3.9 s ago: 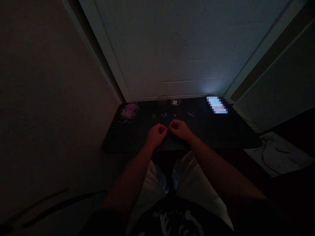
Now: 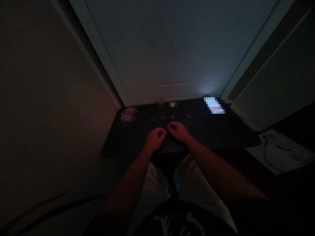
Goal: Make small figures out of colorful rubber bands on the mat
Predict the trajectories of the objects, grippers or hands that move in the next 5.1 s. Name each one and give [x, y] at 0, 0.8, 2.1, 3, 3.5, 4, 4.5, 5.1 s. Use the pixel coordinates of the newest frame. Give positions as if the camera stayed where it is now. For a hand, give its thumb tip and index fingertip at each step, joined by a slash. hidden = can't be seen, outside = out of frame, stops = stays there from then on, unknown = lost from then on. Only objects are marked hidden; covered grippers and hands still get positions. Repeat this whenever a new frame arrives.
small pink rubber band: [166, 130] [168, 128] [166, 130] [164, 129] [165, 129] [166, 129] [189, 116] [188, 116]
right hand: [168, 129]/[168, 130] [169, 127]/[169, 128] [167, 130]/[167, 132] [167, 131]/[164, 128] [168, 130]/[167, 131] [169, 130]/[168, 130] [190, 117]/[190, 118] [188, 116]/[193, 115]

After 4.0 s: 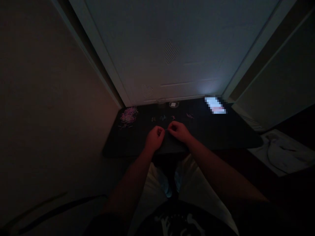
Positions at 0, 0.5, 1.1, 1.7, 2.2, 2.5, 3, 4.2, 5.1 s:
small pink rubber band: [166, 129] [190, 116] [189, 115] [190, 114] hidden hidden hidden hidden hidden
small colored rubber band: hidden hidden hidden hidden hidden hidden hidden [123, 122] [168, 128]
left hand: [164, 131]/[163, 132] [165, 132]/[164, 132] [166, 132]/[165, 132] [166, 133]/[165, 132] [165, 132]/[164, 132] [166, 138]/[165, 135] [130, 131]/[128, 128] [126, 124]/[127, 125] [167, 130]/[166, 129]
right hand: [170, 130]/[169, 130] [191, 117]/[191, 117] [188, 116]/[193, 114] [190, 114]/[191, 116] [200, 113]/[196, 112] [205, 111]/[199, 115] [203, 109]/[198, 115] unknown

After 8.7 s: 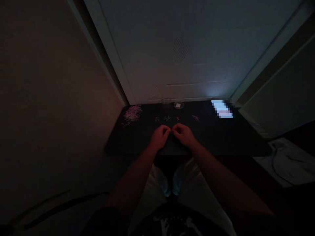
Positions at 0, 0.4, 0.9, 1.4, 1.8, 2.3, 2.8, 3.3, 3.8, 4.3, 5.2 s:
right hand: [173, 132]/[173, 132] [173, 131]/[173, 132] [174, 131]/[174, 130] [174, 130]/[174, 131] [174, 131]/[174, 131] [174, 131]/[174, 131] [177, 128]/[178, 128] [182, 124]/[185, 124] [174, 130]/[175, 129] [179, 126]/[180, 126] [181, 124]/[181, 126]

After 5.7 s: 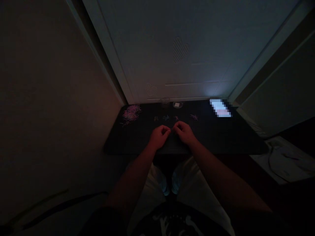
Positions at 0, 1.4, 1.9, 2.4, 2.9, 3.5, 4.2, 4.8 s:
small colored rubber band: [172, 129] [171, 130] [171, 129] [172, 129] [171, 129] [171, 129] [172, 129] [194, 115]
right hand: [174, 127]/[175, 129] [182, 121]/[181, 128] [172, 128]/[174, 130] [173, 127]/[174, 129] [172, 128]/[173, 130] [173, 127]/[174, 130] [173, 127]/[174, 130] [195, 115]/[194, 117]

